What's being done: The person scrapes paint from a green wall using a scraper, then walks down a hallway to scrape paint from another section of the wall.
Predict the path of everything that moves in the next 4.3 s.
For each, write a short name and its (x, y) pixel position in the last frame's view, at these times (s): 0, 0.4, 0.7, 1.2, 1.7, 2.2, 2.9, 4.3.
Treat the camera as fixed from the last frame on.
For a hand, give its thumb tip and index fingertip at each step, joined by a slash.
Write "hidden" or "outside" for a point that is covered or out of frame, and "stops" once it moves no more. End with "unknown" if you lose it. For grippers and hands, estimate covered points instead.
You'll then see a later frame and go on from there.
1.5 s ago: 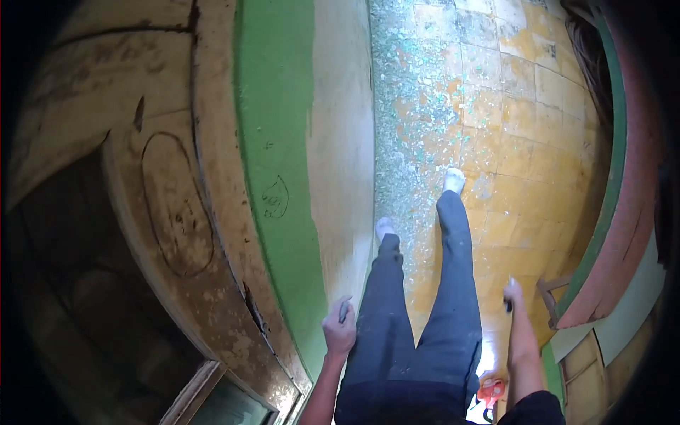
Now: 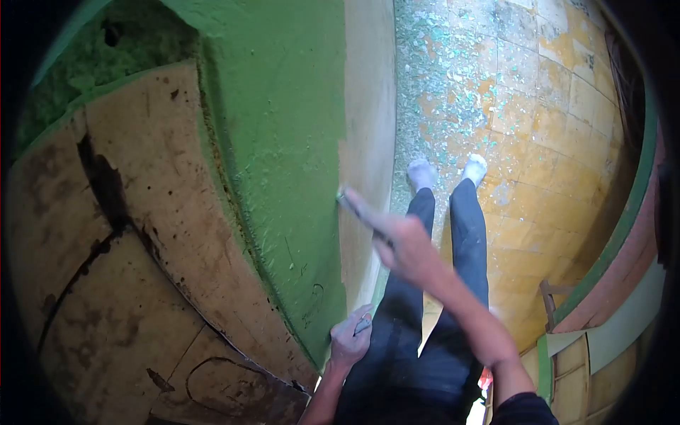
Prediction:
metal paint scraper with dark handle: (367, 221) (363, 137) (366, 130) (369, 196) (367, 152) (366, 81) (376, 170) (370, 91)
right hand: (387, 222)/(354, 176) (383, 163)/(353, 100) (381, 168)/(347, 114) (384, 194)/(352, 148) (389, 173)/(351, 121) (387, 139)/(353, 82) (390, 189)/(365, 136) (388, 141)/(356, 89)

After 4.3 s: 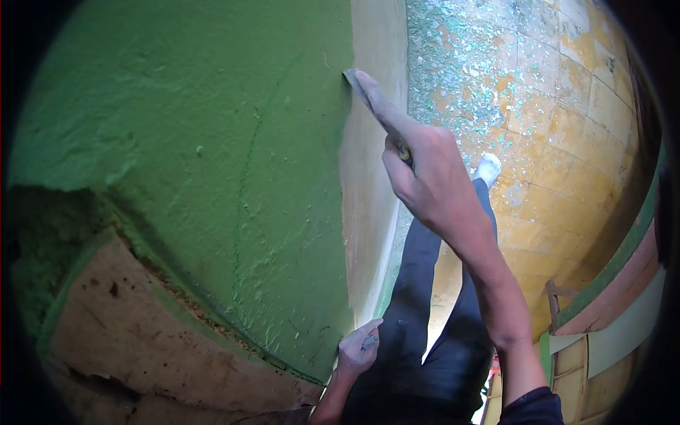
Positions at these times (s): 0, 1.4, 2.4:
metal paint scraper with dark handle: (382, 120) (415, 189) (386, 196)
right hand: (403, 183)/(366, 116) (401, 150)/(410, 109) (419, 220)/(371, 150)

